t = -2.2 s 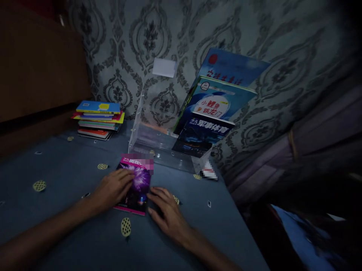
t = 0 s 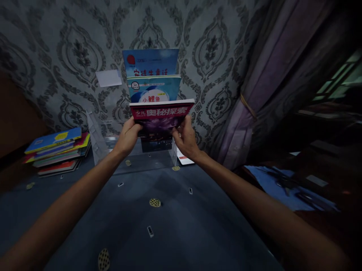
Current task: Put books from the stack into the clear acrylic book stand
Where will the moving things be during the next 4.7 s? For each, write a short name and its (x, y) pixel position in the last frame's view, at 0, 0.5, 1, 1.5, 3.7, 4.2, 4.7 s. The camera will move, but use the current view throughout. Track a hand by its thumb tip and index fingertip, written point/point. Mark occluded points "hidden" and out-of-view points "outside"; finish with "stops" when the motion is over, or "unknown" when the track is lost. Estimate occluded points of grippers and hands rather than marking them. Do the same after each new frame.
magenta and purple book: (160, 122) (160, 129) (159, 133) (159, 133) stops
blue book with yellow heart: (55, 140) (55, 140) (55, 140) (55, 140) (55, 139) (55, 141) (56, 173)
left hand: (142, 127)/(149, 115) (144, 131)/(146, 123) (141, 134)/(141, 128) (141, 134)/(142, 135) (76, 142)/(67, 135) (68, 145)/(69, 142) (40, 202)/(58, 185)
right hand: (173, 127)/(174, 118) (173, 132)/(172, 125) (174, 138)/(174, 126) (175, 135)/(171, 133) unknown

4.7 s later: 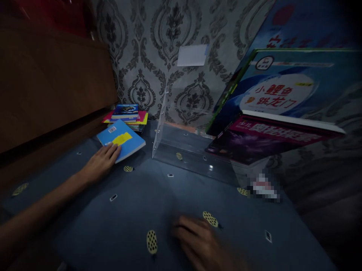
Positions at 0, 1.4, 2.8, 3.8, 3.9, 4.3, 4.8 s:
blue book with yellow heart: (121, 140) (178, 216) (178, 215) (161, 212) (162, 210) (163, 205) (165, 206)
left hand: (109, 159)/(121, 150) (162, 191)/(165, 175) (165, 190)/(167, 177) (176, 193)/(173, 184) (187, 211)/(177, 191) (184, 211)/(181, 198) (185, 207)/(179, 203)
right hand: (184, 232)/(173, 240) (168, 196)/(159, 190) (193, 190)/(187, 178) (196, 197)/(190, 193) (195, 200)/(188, 195) (198, 200)/(190, 196) (202, 202)/(195, 196)

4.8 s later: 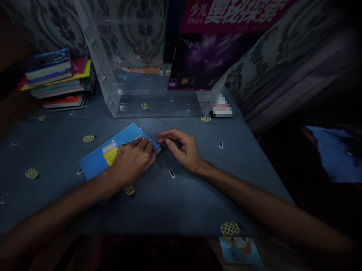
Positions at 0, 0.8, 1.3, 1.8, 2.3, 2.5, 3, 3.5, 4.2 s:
blue book with yellow heart: (119, 157) (120, 158) (118, 156) (122, 147) (123, 146) (123, 145) (121, 145) stops
left hand: (153, 150)/(149, 149) (152, 161)/(150, 148) (141, 147)/(138, 130) (138, 137)/(138, 123) (138, 134)/(139, 122) (135, 134)/(142, 126) (133, 141)/(143, 136) (134, 147)/(143, 142) (130, 156)/(142, 152)
right hand: (165, 139)/(158, 137) (157, 153)/(157, 156) (145, 141)/(138, 136) (139, 132)/(134, 125) (144, 127)/(137, 124) (147, 127)/(138, 120) (148, 130)/(137, 123) (151, 144)/(135, 139) (149, 149)/(132, 147)

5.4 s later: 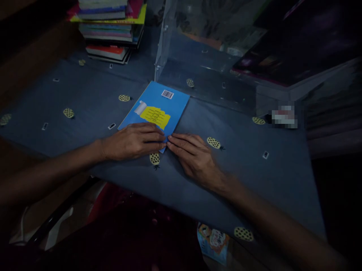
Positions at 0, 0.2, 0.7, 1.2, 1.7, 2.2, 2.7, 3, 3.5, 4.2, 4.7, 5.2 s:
blue book with yellow heart: (156, 115) (156, 116) (155, 115) (155, 114) (155, 115) (153, 115) (153, 115) (154, 115) (159, 121) (169, 180) (199, 181) (191, 142)
left hand: (160, 149)/(165, 148) (158, 149)/(165, 146) (159, 149)/(165, 147) (160, 149)/(165, 147) (146, 159)/(162, 149) (126, 153)/(138, 140) (126, 144)/(131, 138) (132, 127)/(132, 116) (141, 149)/(140, 130) (135, 192)/(142, 187) (158, 198)/(175, 159) (183, 91)/(168, 109)
right hand: (176, 152)/(162, 146) (174, 153)/(160, 149) (176, 152)/(161, 148) (177, 153)/(161, 149) (175, 153)/(161, 151) (175, 154)/(158, 150) (174, 154)/(161, 150) (171, 156)/(158, 150) (167, 168)/(163, 147) (184, 231)/(170, 220) (221, 185)/(220, 171) (231, 125)/(221, 141)

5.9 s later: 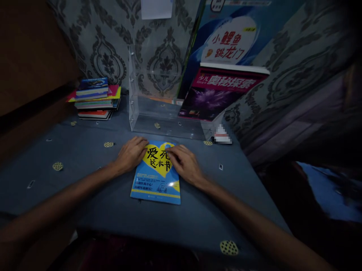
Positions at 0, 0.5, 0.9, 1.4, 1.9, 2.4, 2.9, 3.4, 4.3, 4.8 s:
left hand: (146, 148)/(149, 144) (147, 149)/(151, 145) (149, 150)/(157, 145) (155, 149)/(165, 146) (161, 148)/(171, 146) (163, 148)/(174, 146) (164, 150)/(178, 149) (164, 151)/(180, 150) (162, 155)/(180, 155) (166, 158)/(179, 160)
right hand: (169, 154)/(164, 152) (171, 155)/(166, 148) (173, 154)/(168, 147) (176, 153)/(169, 147) (175, 154)/(168, 147) (180, 151)/(173, 145) (182, 150)/(175, 142) (182, 151)/(174, 144) (182, 155)/(173, 146) (183, 159)/(174, 150)

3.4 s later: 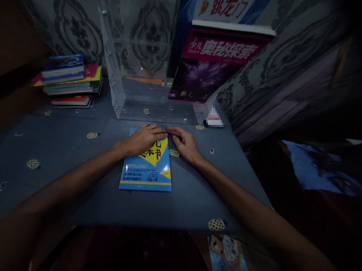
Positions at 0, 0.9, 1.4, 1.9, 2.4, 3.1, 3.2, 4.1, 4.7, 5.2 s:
blue book with yellow heart: (147, 157) (147, 157) (147, 157) (146, 157) (146, 158) (147, 158) (147, 158) (147, 144) stops
left hand: (154, 139)/(171, 137) (152, 143)/(171, 142) (156, 146)/(170, 147) (157, 152)/(170, 153) (158, 159)/(171, 161) (165, 193)/(171, 166) (164, 191)/(170, 165) (163, 172)/(170, 149) (163, 171)/(169, 148) (163, 171)/(169, 152)
right hand: (173, 137)/(164, 130) (173, 142)/(163, 132) (174, 145)/(164, 136) (174, 147)/(164, 141) (174, 149)/(164, 144) (173, 149)/(164, 146) (173, 150)/(163, 145) (172, 149)/(161, 139) (171, 150)/(161, 140) (172, 149)/(162, 143)

